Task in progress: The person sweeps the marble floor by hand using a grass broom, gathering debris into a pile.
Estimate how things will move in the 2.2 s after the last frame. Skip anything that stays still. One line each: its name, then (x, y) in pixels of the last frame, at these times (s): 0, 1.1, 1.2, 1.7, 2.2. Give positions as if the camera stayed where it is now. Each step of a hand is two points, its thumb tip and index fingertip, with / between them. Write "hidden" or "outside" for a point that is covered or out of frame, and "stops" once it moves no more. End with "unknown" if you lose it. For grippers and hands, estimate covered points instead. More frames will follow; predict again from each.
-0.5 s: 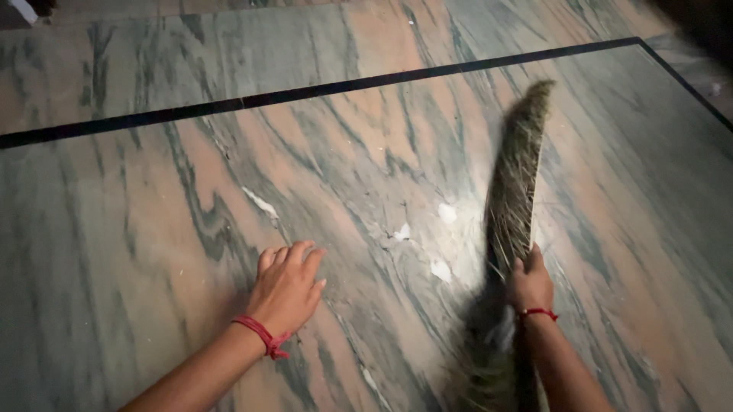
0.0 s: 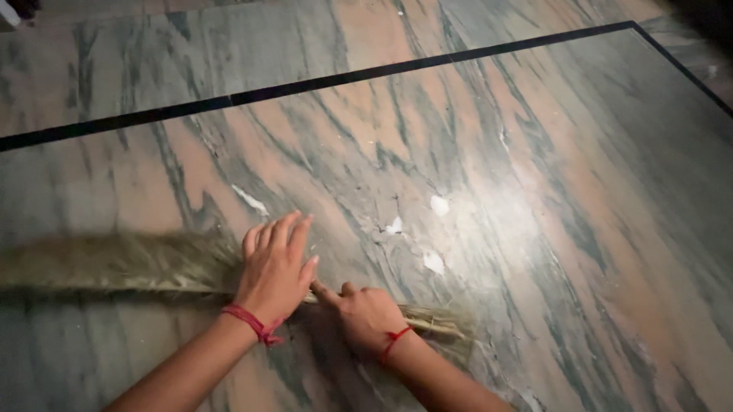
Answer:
grass broom: (212, 278) (295, 152) (282, 147) (455, 126) (451, 107)
left hand: (315, 258)/(308, 214) (321, 245)/(320, 208) (324, 234)/(318, 198) (356, 143)/(345, 119) (362, 145)/(348, 118)
right hand: (342, 314)/(315, 281) (378, 229)/(359, 188) (382, 213)/(358, 176) (467, 162)/(478, 138) (448, 161)/(475, 128)

